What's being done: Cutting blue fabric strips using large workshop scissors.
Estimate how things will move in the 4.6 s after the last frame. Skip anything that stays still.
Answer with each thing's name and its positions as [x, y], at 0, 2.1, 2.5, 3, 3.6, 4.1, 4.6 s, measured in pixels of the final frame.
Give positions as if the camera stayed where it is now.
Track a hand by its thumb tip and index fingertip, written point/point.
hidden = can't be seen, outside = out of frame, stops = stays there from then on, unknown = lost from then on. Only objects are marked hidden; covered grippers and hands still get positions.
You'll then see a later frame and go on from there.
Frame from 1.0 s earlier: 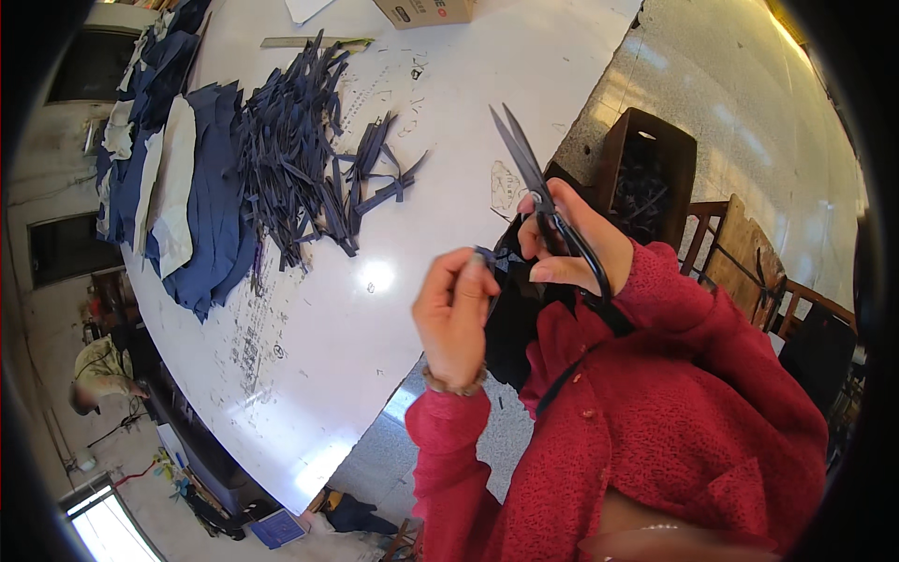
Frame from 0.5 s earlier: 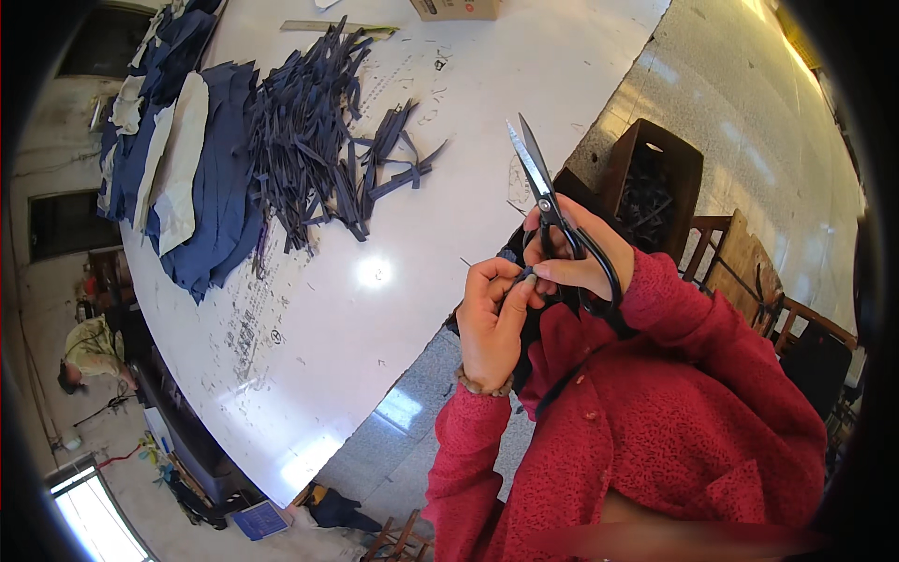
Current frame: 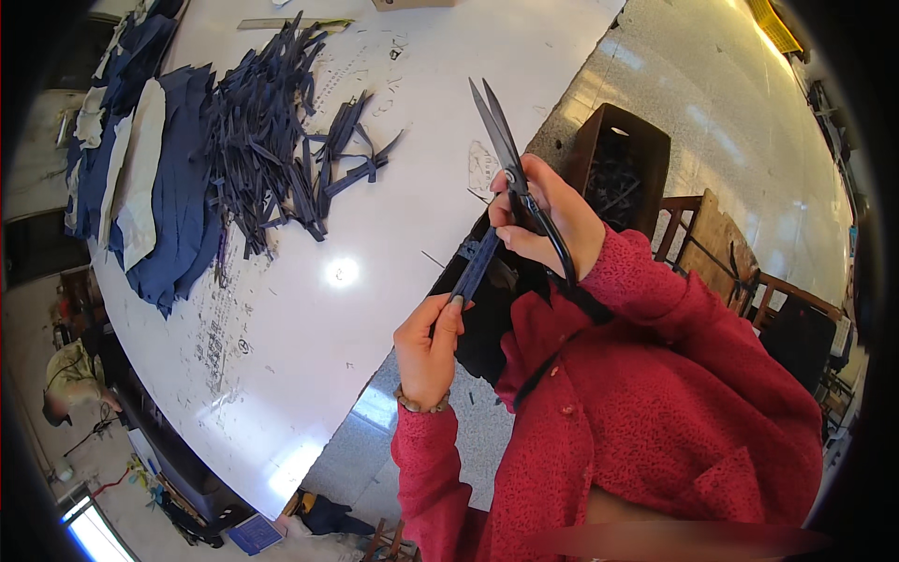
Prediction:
large black-handled scissors: [517, 180] [502, 210] [504, 208] [505, 211] [502, 219] [512, 208] [559, 131]
bunch of long blue fabric strips: [476, 267] [481, 265] [481, 263] [494, 268] [481, 268] [499, 260] [489, 271]
left hand: [453, 303]/[465, 303] [473, 284]/[471, 278] [472, 282]/[468, 279] [481, 283]/[481, 280] [474, 284]/[471, 279] [503, 280]/[496, 277] [470, 329]/[466, 338]
right hand: [507, 240]/[499, 191] [499, 266]/[483, 220] [496, 268]/[484, 220] [501, 263]/[489, 221] [496, 270]/[487, 224] [510, 244]/[497, 197] [553, 212]/[526, 140]

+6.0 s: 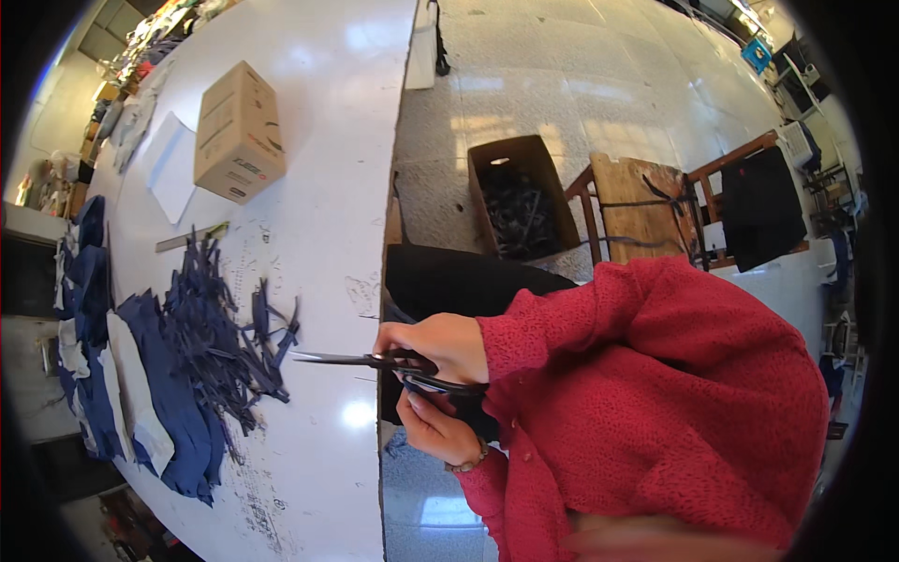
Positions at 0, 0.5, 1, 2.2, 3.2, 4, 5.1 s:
large black-handled scissors: [385, 362] [420, 339] [404, 320] [393, 321] [393, 288] [378, 310] [426, 341]
bunch of long blue fabric strips: [412, 382] [424, 381] [426, 378] [420, 377] [408, 361] [384, 361] [385, 355]
left hand: [411, 398]/[410, 382] [429, 393]/[420, 388] [424, 395]/[420, 382] [435, 391]/[431, 388] [414, 396]/[412, 388] [380, 394]/[382, 393] [379, 394]/[382, 391]
right hand: [410, 385]/[383, 356] [425, 361]/[406, 334] [418, 357]/[394, 330] [417, 355]/[381, 333] [406, 334]/[385, 302] [396, 323]/[380, 299] [422, 363]/[433, 351]

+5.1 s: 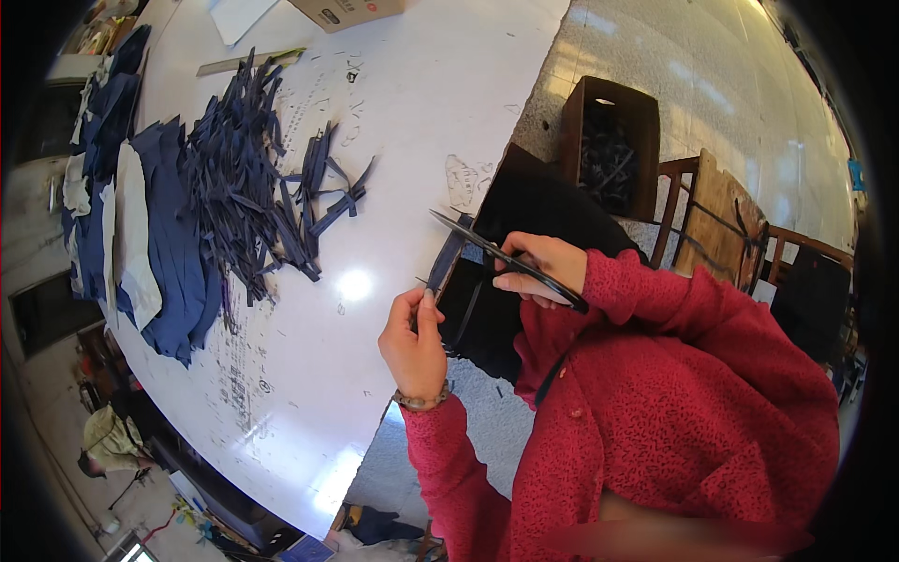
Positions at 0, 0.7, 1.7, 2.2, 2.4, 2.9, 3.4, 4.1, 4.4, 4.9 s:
large black-handled scissors: [506, 259] [504, 253] [510, 308] [499, 308] [494, 305] [505, 305] [513, 176] [490, 197] [471, 190] [504, 222]
bunch of long blue fabric strips: [448, 256] [447, 257] [451, 251] [454, 250] [452, 251] [410, 302] [396, 262] [471, 276] [456, 259] [454, 252]
left hand: [427, 300]/[430, 296] [424, 297]/[428, 297] [428, 293]/[432, 295] [431, 292]/[434, 292] [429, 291]/[434, 293] [410, 302]/[419, 301] [377, 267]/[385, 258] [454, 313]/[465, 310] [437, 302]/[440, 300] [433, 298]/[437, 300]
right hand: [496, 283]/[506, 271] [503, 283]/[508, 270] [510, 340]/[520, 315] [492, 336]/[508, 314] [488, 335]/[509, 315] [515, 348]/[514, 306] [506, 234]/[498, 194] [492, 243]/[478, 203] [482, 220]/[473, 182] [510, 257]/[512, 212]

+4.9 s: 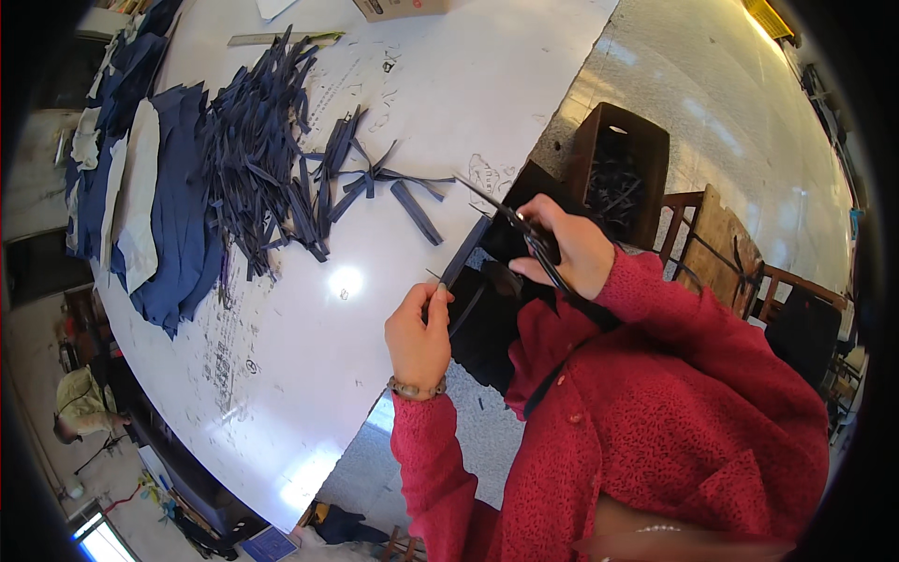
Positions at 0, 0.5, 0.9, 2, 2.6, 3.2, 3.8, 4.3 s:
large black-handled scissors: [520, 225] [523, 313] [517, 316] [503, 316] [502, 315] [506, 315] [501, 314] [499, 312]
right hand: [521, 260]/[528, 216] [539, 355]/[531, 324] [524, 348]/[522, 328] [502, 345]/[507, 323] [503, 347]/[505, 325] [505, 346]/[506, 323] [500, 342]/[504, 323] [495, 338]/[505, 322]

